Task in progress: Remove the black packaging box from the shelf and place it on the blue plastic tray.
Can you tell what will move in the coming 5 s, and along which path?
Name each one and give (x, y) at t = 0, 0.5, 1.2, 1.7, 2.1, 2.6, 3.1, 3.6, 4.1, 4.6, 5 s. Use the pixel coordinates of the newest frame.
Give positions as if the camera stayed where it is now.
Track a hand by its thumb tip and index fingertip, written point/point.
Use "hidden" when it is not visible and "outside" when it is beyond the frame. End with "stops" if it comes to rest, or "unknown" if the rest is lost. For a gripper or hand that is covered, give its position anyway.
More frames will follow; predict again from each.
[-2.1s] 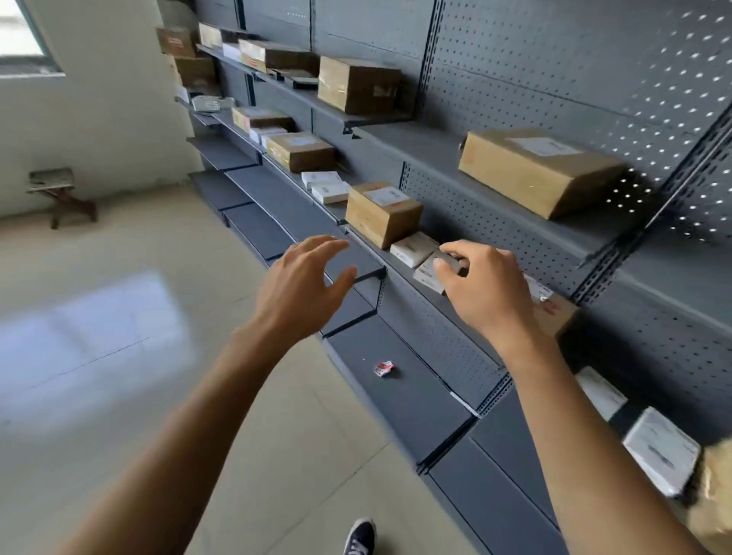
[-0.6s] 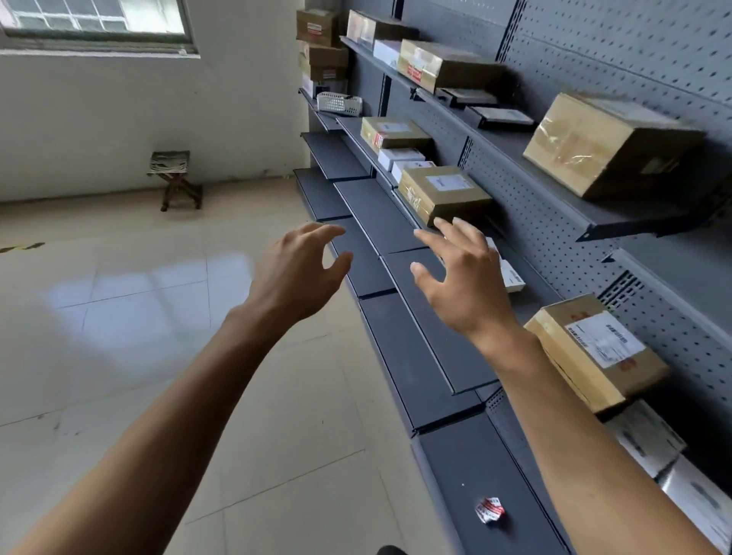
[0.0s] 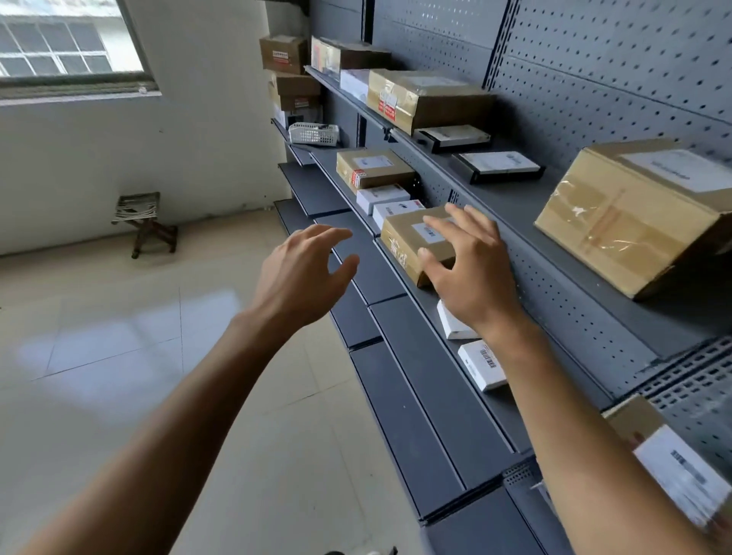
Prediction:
black box with white shipping label: (453, 137) (453, 137) (453, 137) (453, 137) (472, 133) (458, 118) (448, 127) (306, 303) outside hidden hidden
black box with white barcode label: (499, 166) (499, 166) (499, 166) (499, 166) (497, 164) (484, 147) (457, 170) (206, 455) hidden hidden hidden
left hand: (357, 253)/(350, 228) (374, 175)/(375, 157) (429, 140)/(439, 128) (457, 149)/(466, 140) (457, 149)/(472, 142) (440, 140)/(460, 129) (423, 162)/(451, 148) (288, 334)/(316, 340) outside unknown
right hand: (425, 250)/(427, 220) (427, 175)/(439, 153) (459, 151)/(483, 142) (465, 154)/(489, 153) (466, 168)/(497, 162) (447, 155)/(479, 144) (405, 179)/(444, 167) (171, 404)/(176, 452) outside unknown

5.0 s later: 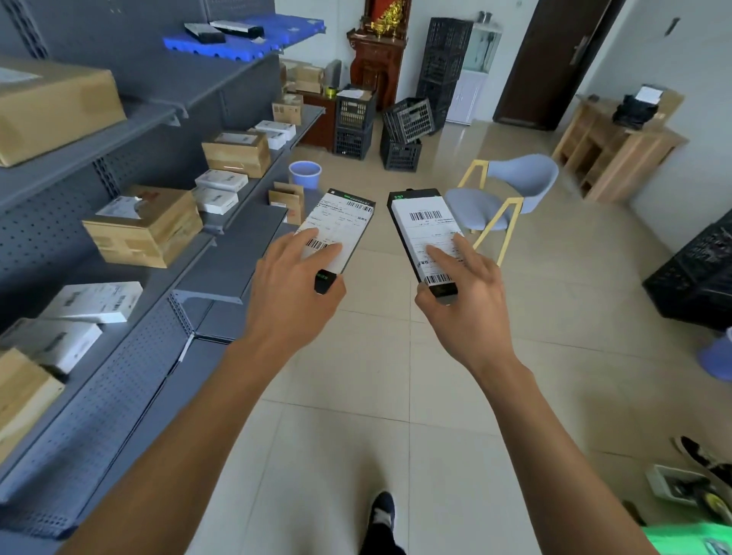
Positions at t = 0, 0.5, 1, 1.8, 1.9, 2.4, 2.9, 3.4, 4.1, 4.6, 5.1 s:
black box with white shipping label: (334, 235) (393, 159) (398, 129) (373, 75) (371, 70) (317, 36) (247, 9) (203, 17) (204, 21) (199, 25) (199, 25)
black box with white barcode label: (428, 240) (450, 171) (444, 139) (407, 81) (405, 76) (353, 45) (286, 17) (243, 6) (247, 4) (252, 7) hidden
left hand: (335, 279)/(332, 248) (386, 193)/(385, 173) (394, 156)/(393, 141) (372, 92)/(369, 82) (371, 86)/(368, 77) (323, 50)/(316, 42) (259, 18)/(247, 11) (224, 21)/(209, 12) (229, 19)/(212, 10) (238, 25)/(220, 13) (269, 67)/(249, 63)
right hand: (423, 289)/(430, 252) (445, 202)/(452, 178) (439, 165)/(445, 146) (404, 97)/(408, 86) (403, 91)/(407, 80) (354, 59)/(354, 48) (292, 36)/(287, 21) (251, 22)/(240, 13) (246, 13)/(232, 6) (244, 16)/(233, 11) (262, 63)/(246, 59)

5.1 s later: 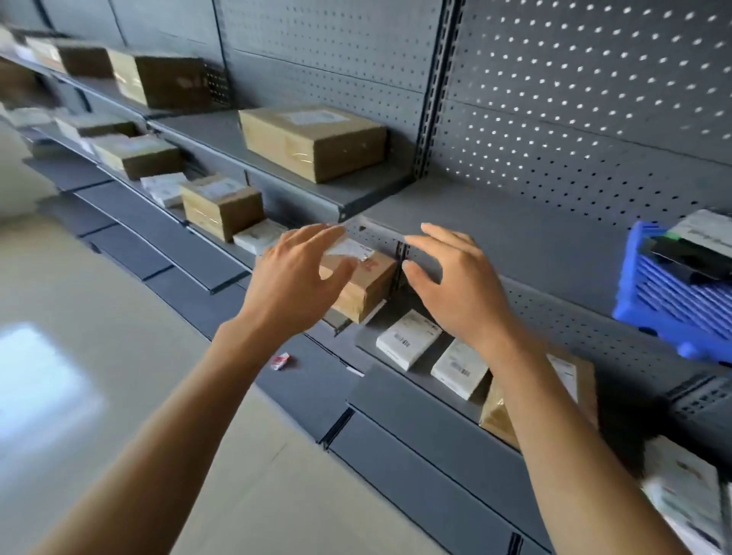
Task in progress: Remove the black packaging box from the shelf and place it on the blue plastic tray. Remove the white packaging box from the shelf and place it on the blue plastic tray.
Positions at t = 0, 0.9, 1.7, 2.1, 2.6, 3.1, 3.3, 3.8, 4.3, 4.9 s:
left hand: (357, 253)/(347, 220) (71, 207)/(59, 183) outside outside outside outside outside outside outside (16, 46)/(22, 38)
right hand: (411, 260)/(410, 235) (126, 201)/(127, 185) outside outside outside outside outside outside outside (19, 49)/(28, 45)

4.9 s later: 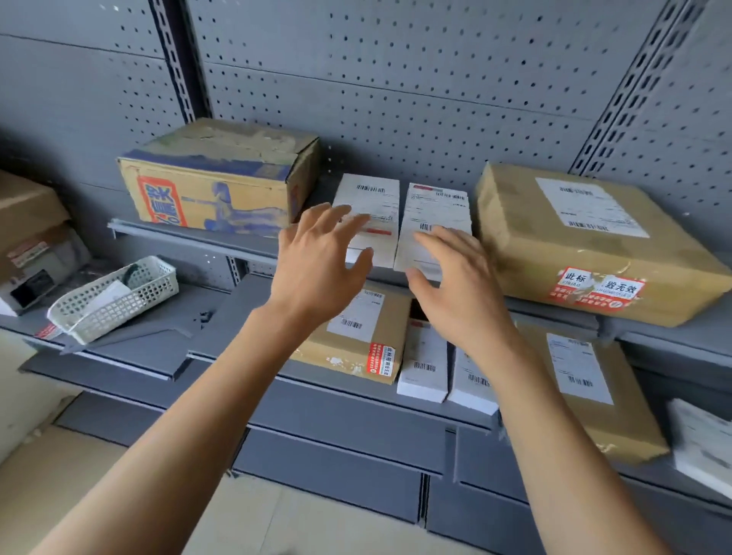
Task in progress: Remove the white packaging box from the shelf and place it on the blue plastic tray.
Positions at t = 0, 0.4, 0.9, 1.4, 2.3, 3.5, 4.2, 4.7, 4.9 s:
large white box with barcode label: (366, 215) (366, 215) (348, 226) (353, 231) (307, 249) outside hidden hidden hidden
large white box with red-marked label: (435, 227) (435, 227) (428, 247) (433, 247) (430, 271) hidden hidden hidden hidden
left hand: (367, 249)/(362, 215) (367, 252)/(374, 226) (357, 267)/(345, 252) (367, 276)/(364, 225) (316, 301)/(319, 250) outside unknown
right hand: (415, 268)/(420, 241) (417, 270)/(423, 246) (403, 280)/(424, 277) (392, 286)/(425, 242) (401, 321)/(430, 279) unknown

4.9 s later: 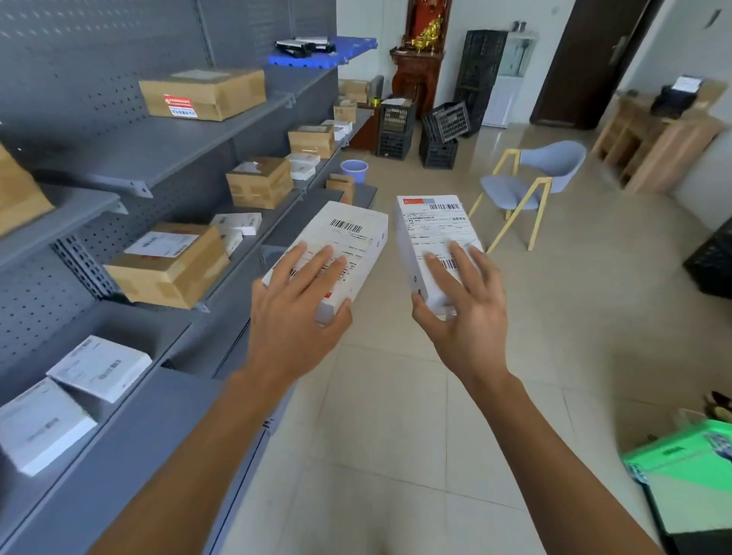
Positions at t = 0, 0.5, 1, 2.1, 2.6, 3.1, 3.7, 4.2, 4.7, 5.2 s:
large white box with barcode label: (332, 256) (418, 185) (427, 157) (422, 101) (430, 90) (422, 76) (395, 47) (365, 28) (340, 21) (328, 36)
large white box with red-marked label: (440, 252) (497, 190) (488, 157) (466, 97) (466, 82) (458, 77) (425, 53) (385, 34) (354, 28) (338, 30)
left hand: (345, 297)/(336, 261) (426, 210)/(423, 187) (433, 177)/(430, 157) (425, 111)/(423, 101) (435, 97)/(431, 90) (426, 84)/(423, 77) (400, 53)/(396, 47) (376, 29)/(369, 22) (354, 21)/(345, 15) (344, 34)/(335, 29)
right hand: (420, 292)/(431, 260) (483, 212)/(492, 193) (476, 173)/(484, 158) (458, 107)/(465, 97) (460, 91)/(466, 82) (452, 85)/(456, 77) (422, 60)/(426, 51) (390, 40)/(389, 33) (361, 32)/(359, 26) (349, 30)/(343, 27)

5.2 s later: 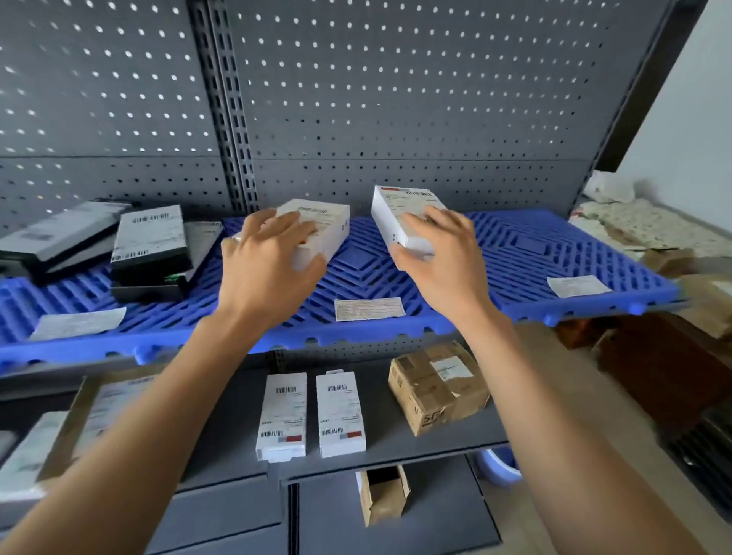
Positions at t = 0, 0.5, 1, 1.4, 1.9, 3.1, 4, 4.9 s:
large white box with barcode label: (304, 232) (304, 243) (295, 249) stops
large white box with red-marked label: (411, 220) (401, 235) (406, 250) stops
small white box with red mark: (282, 415) (282, 415) (282, 415) (282, 415) (282, 415) (282, 415) (287, 414) (320, 467)
small white box with end flap: (340, 413) (340, 413) (340, 413) (340, 413) (340, 413) (340, 413) (338, 412) (426, 480)
left hand: (319, 256)/(310, 224) (329, 278)/(310, 243) (297, 316)/(280, 272) (256, 427)/(250, 381) (270, 495)/(267, 454) (292, 459)/(282, 430) (302, 447)/(290, 418) (316, 531)/(313, 483)
right hand: (396, 245)/(407, 220) (388, 262)/(390, 231) (409, 295)/(413, 264) (387, 376)/(388, 338) (377, 460)/(374, 431) (329, 463)/(340, 426) (327, 452)/(339, 425) (406, 547)/(429, 500)

